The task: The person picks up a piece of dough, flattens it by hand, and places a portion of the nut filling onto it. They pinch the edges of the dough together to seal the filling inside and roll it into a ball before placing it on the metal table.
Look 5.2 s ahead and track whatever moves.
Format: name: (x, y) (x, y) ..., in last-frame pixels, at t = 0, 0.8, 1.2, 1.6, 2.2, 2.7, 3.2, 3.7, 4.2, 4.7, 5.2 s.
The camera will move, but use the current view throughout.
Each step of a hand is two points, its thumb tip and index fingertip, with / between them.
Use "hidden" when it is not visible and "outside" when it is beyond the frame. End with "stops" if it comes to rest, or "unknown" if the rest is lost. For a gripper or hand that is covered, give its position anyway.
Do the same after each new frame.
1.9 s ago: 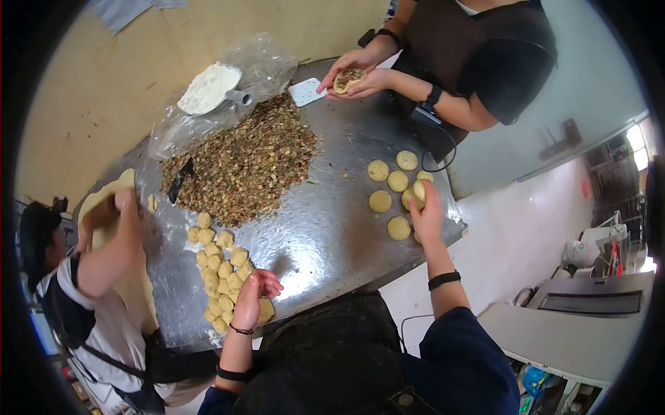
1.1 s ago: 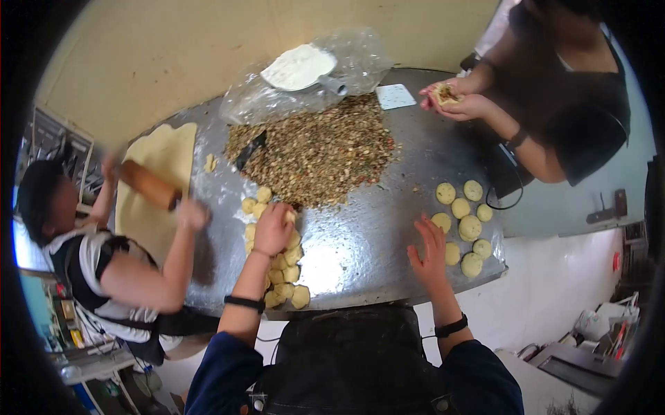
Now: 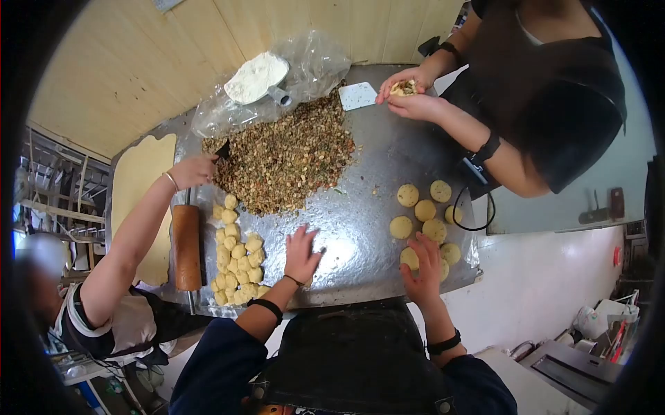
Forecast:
piece of yellow dough: hidden (305, 275) (295, 275) (303, 274) (303, 274) (298, 276) (254, 262) (242, 257) (265, 234) (283, 184) (255, 183)
portion of chopped nut filling: hidden hidden hidden hidden hidden hidden hidden (298, 157) (309, 141) (277, 165) hidden
left hand: (322, 252)/(314, 231) (303, 255)/(297, 241) (319, 257)/(312, 242) (298, 241)/(291, 223) (298, 267)/(294, 254) (293, 276)/(284, 266) (234, 252)/(256, 241) (225, 249)/(244, 241) (256, 226)/(270, 220) (274, 176)/(286, 170) (249, 177)/(268, 171)
right hand: (405, 265)/(411, 242) (424, 270)/(429, 250) (419, 268)/(425, 248) (430, 270)/(438, 252) (408, 261)/(411, 244) (301, 281)/(293, 269) (275, 230)/(272, 216) (290, 159)/(296, 150) (299, 138)/(305, 144) (281, 145)/(275, 153) (258, 177)/(249, 169)

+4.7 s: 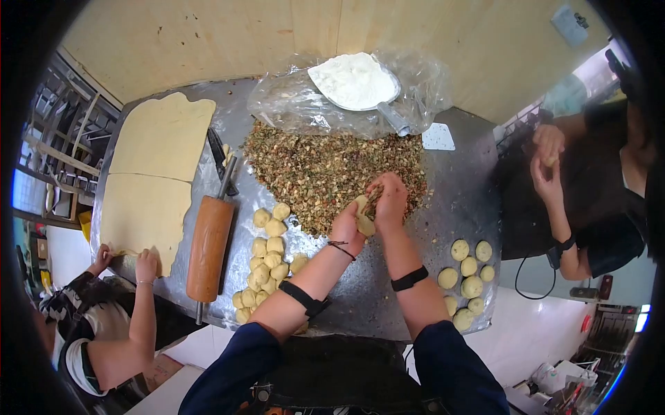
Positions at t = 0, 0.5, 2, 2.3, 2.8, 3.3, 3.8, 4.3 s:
piece of yellow dough: (363, 215) (344, 212) (356, 222) (358, 223) (363, 228) (369, 237) (363, 261) (363, 293)
portion of chopped nut filling: (373, 198) hidden (364, 218) (363, 224) (367, 232) (372, 239) (361, 266) hidden
left hand: (353, 202)/(365, 199) (332, 199)/(351, 196) (357, 218)/(361, 211) (361, 221)/(364, 205) (358, 220)/(368, 211) (357, 225)/(368, 217) (353, 243)/(363, 232) (351, 271)/(369, 259)
right hand: (384, 177)/(376, 184) (350, 206)/(341, 192) (369, 220)/(359, 207) (368, 222)/(361, 208) (372, 220)/(361, 216) (373, 240)/(376, 212) (363, 264)/(359, 243) (367, 283)/(354, 267)

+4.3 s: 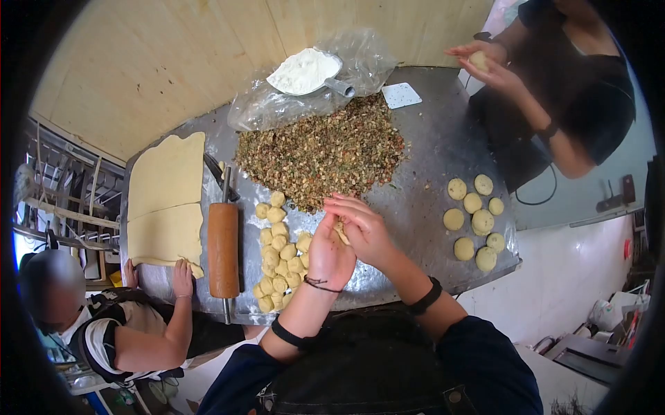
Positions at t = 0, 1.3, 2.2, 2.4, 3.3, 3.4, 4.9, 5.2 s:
piece of yellow dough: (342, 229) (348, 268) (344, 268) (342, 269) (349, 259) (351, 260) (349, 276) (350, 286)
portion of chopped nut filling: hidden hidden (355, 275) (354, 276) (351, 259) (356, 256) (360, 274) (356, 289)
left hand: (328, 213)/(343, 200) (356, 272)/(346, 241) (346, 251)/(356, 247) (345, 253)/(353, 251) (322, 250)/(340, 224) (325, 268)/(346, 234) (332, 272)/(349, 244) (326, 274)/(349, 246)
right hand: (346, 221)/(327, 207) (363, 258)/(344, 250) (357, 253)/(341, 219) (354, 257)/(337, 225) (358, 261)/(342, 230) (361, 261)/(344, 233) (342, 284)/(335, 246) (350, 278)/(340, 271)

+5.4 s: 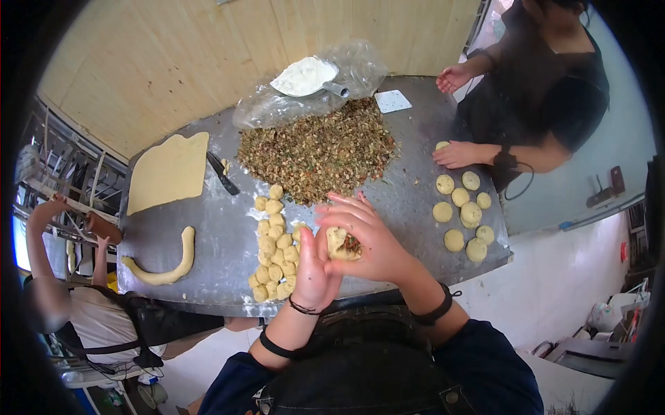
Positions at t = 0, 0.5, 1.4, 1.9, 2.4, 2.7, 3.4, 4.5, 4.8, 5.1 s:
piece of yellow dough: (343, 244) (343, 243) (346, 254) (351, 236) (346, 246) (344, 270) (333, 263) (344, 254) (347, 265) (345, 252)
left hand: (298, 224)/(342, 212) (314, 245)/(338, 225) (314, 235)/(345, 225) (321, 229)/(350, 221) (342, 252)/(340, 221) (338, 264)/(357, 236) (316, 263)/(347, 244) (330, 265)/(355, 246) (332, 257)/(356, 243) (327, 245)/(355, 243)
right hand: (341, 234)/(333, 227) (340, 261)/(326, 208) (348, 246)/(333, 227) (357, 224)/(345, 215) (351, 238)/(339, 233) (344, 253)/(331, 251) (327, 267)/(317, 253) (349, 232)/(332, 225) (349, 244)/(329, 250) (340, 245)/(331, 223)

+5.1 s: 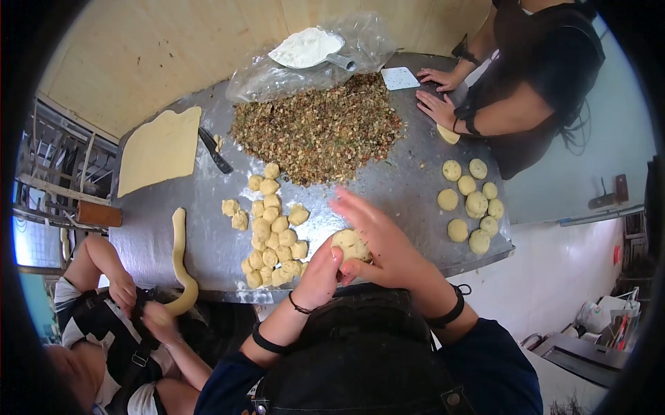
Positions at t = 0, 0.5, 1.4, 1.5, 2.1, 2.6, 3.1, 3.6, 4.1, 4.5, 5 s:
piece of yellow dough: (350, 249) (336, 240) (326, 254) (328, 254) (342, 255) (354, 256) (344, 260) (344, 260) (345, 251) (348, 244) (343, 248)
left hand: (330, 241)/(360, 236) (307, 225)/(338, 212) (290, 222)/(335, 214) (283, 220)/(332, 208) (314, 232)/(353, 230) (331, 237)/(365, 232) (306, 231)/(345, 214) (327, 235)/(349, 223) (322, 233)/(350, 222) (321, 214)/(356, 208) (337, 220)/(356, 210)
right hand: (347, 245)/(336, 216) (340, 245)/(331, 205) (317, 257)/(312, 239) (322, 253)/(317, 234) (346, 250)/(325, 233) (359, 245)/(336, 232) (342, 263)/(329, 234) (342, 250)/(317, 234) (356, 245)/(327, 208) (341, 250)/(339, 220) (340, 234)/(334, 208)

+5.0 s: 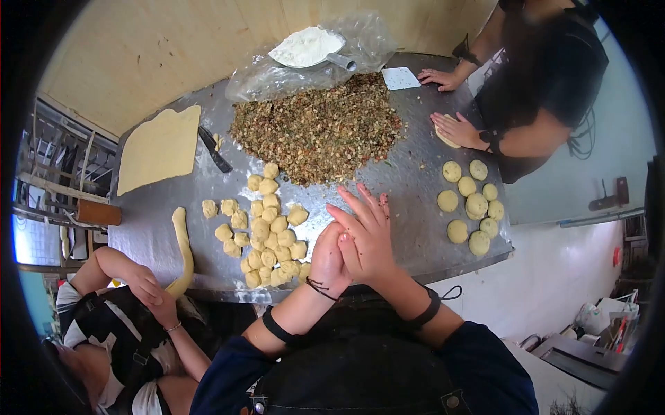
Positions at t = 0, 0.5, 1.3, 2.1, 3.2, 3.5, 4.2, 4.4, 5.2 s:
piece of yellow dough: (341, 249) (335, 254) (348, 250) (351, 236) hidden hidden (386, 250) (391, 249) (490, 228)
left hand: (336, 221)/(355, 211) (312, 223)/(357, 215) (329, 225)/(349, 217) (336, 226)/(354, 214) (291, 230)/(308, 223) (293, 227)/(311, 221) (285, 238)/(302, 228) (287, 240)/(303, 232) (285, 228)/(294, 224)
right hand: (338, 237)/(333, 210) (335, 252)/(332, 237) (358, 242)/(340, 217) (347, 236)/(342, 215) (353, 233)/(353, 205) unknown

